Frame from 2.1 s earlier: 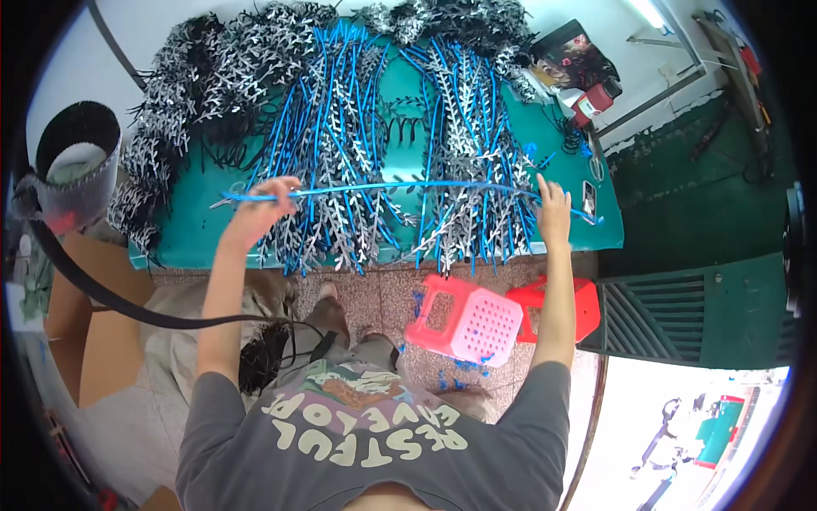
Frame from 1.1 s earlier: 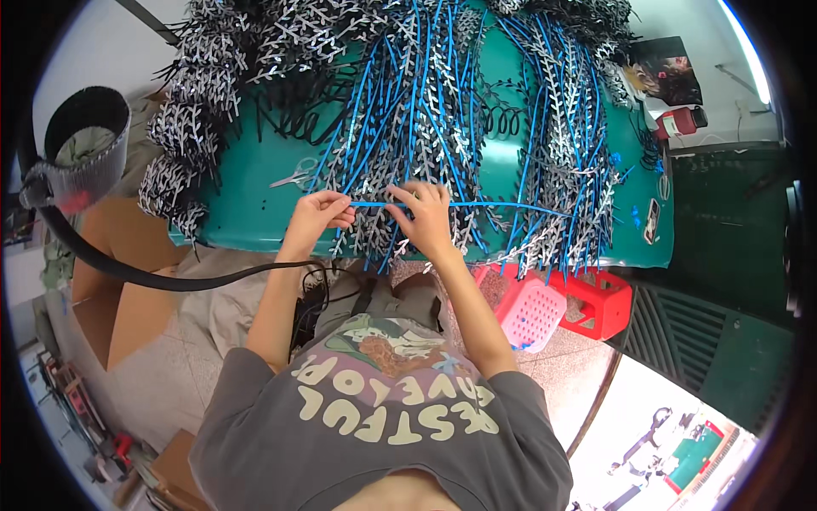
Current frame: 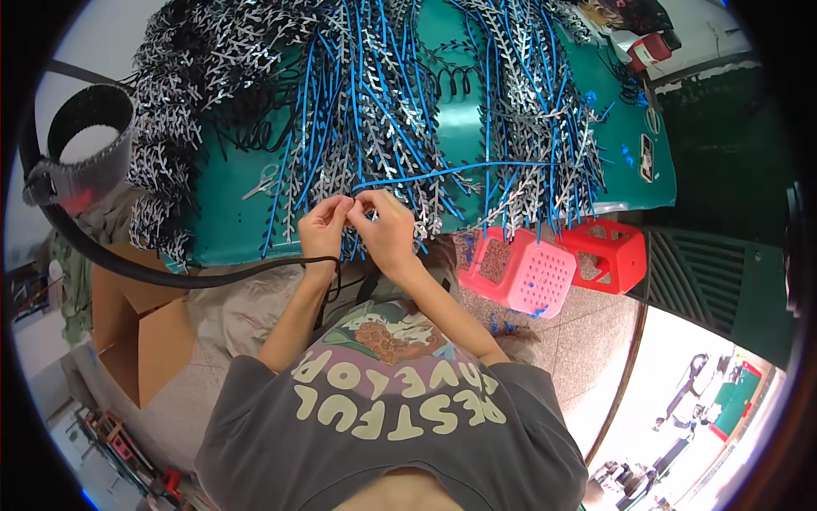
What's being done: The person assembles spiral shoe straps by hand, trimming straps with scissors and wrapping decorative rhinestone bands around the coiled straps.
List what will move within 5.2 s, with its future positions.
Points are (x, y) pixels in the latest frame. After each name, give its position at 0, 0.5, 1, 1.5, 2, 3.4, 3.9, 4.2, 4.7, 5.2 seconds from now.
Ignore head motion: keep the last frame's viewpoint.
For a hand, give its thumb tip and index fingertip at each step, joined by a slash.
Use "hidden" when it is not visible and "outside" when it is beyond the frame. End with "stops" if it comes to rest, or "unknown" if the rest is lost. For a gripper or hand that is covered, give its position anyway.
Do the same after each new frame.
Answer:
leaf-shaped rhinestone band: (447, 172) (432, 173) (466, 171) (491, 192) (506, 215) (603, 263) (437, 365) (426, 369) (460, 332) (466, 347)
blue backing film strip: (447, 171) (486, 167) (607, 189) (671, 224) (670, 267) (631, 259) (511, 340) (484, 360) (524, 315) (505, 321)
left hand: (345, 200)/(348, 197) (293, 194)/(298, 196) (259, 180)/(260, 185) (434, 143)/(428, 130) (510, 228)/(518, 223) (588, 293)/(638, 264) (493, 300)/(481, 313) (472, 312)/(466, 315) (441, 332)/(436, 339) (455, 347)/(449, 354)
right hand: (358, 205)/(361, 199) (557, 173)/(547, 172) (713, 216)/(708, 211) (728, 232)/(725, 229) (740, 298)/(737, 300) (643, 243)/(628, 223) (504, 340)/(505, 330) (476, 357)/(477, 351) (561, 311)/(566, 306) (510, 321)/(521, 301)

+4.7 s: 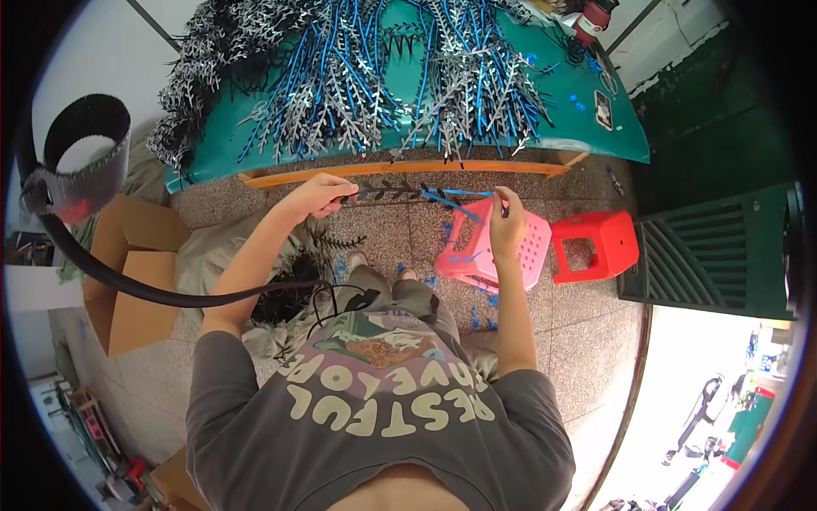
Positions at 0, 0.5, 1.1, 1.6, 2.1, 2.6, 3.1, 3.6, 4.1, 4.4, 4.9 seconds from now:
leaf-shaped rhinestone band: (377, 194) (386, 220) (370, 222) (395, 210) (346, 207) (230, 197) (213, 263) (299, 222) (308, 179) (310, 181) (252, 99)
blue backing film strip: (453, 198) (432, 205) (431, 208) (430, 212) (447, 167) hidden hidden hidden hidden hidden hidden
black coiled strap: hidden hidden hidden hidden hidden hidden hidden (272, 75) (272, 75) (274, 76) (243, 92)
black coiled strap: hidden hidden hidden hidden hidden hidden hidden hidden (256, 83) (268, 75) (245, 97)
left hand: (355, 187)/(354, 201) (373, 214)/(369, 227) (333, 204)/(343, 193) (390, 214)/(391, 219) (344, 194)/(353, 205) (117, 172)/(137, 155) (68, 359)/(63, 338) (197, 305)/(200, 297) (241, 112)/(241, 111) (259, 80)/(264, 82) (236, 105)/(239, 103)
right hand: (495, 194)/(499, 188) (437, 203)/(449, 184) (389, 217)/(391, 210) (399, 200)/(403, 196) (520, 168)/(523, 168) (455, 239)/(467, 233) (348, 176)/(334, 176) (405, 106)/(390, 100) (324, 186)/(325, 181) (332, 191)/(332, 183) (242, 117)/(250, 110)

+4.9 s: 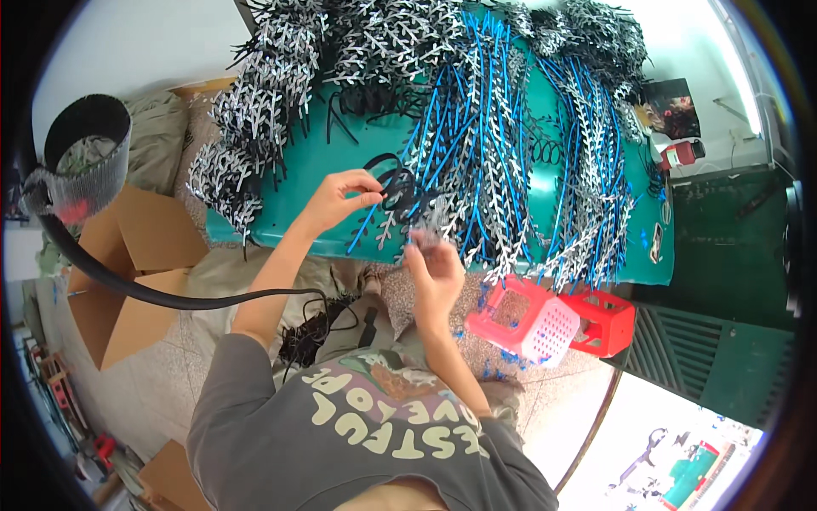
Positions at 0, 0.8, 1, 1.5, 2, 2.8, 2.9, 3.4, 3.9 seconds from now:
leaf-shaped rhinestone band: (430, 224) (436, 228) (441, 225) (468, 225) (435, 235) (440, 252) (429, 255) (420, 310) (567, 385)
black coiled strap: (396, 183) (400, 214) (393, 206) (378, 221) (350, 208) (360, 170) (360, 170) hidden hidden
black coiled strap: (403, 198) (432, 224) (427, 218) (438, 241) (406, 225) (414, 245) (416, 247) (365, 167) (357, 104)
left hand: (379, 198)/(379, 191) (391, 234)/(382, 222) (390, 230)/(383, 224) (354, 219)/(349, 212) (371, 187)/(379, 195) (378, 206)/(387, 210) (389, 230)/(398, 229) (365, 189)/(370, 189) (340, 120)/(336, 113)
right hand: (414, 249)/(424, 239) (421, 235)/(432, 232) (427, 231)/(438, 226) (464, 226)/(475, 222) (423, 245)/(435, 239) (427, 266)/(442, 259) (423, 273)/(438, 263) (428, 323)/(425, 324) (598, 415)/(592, 409)

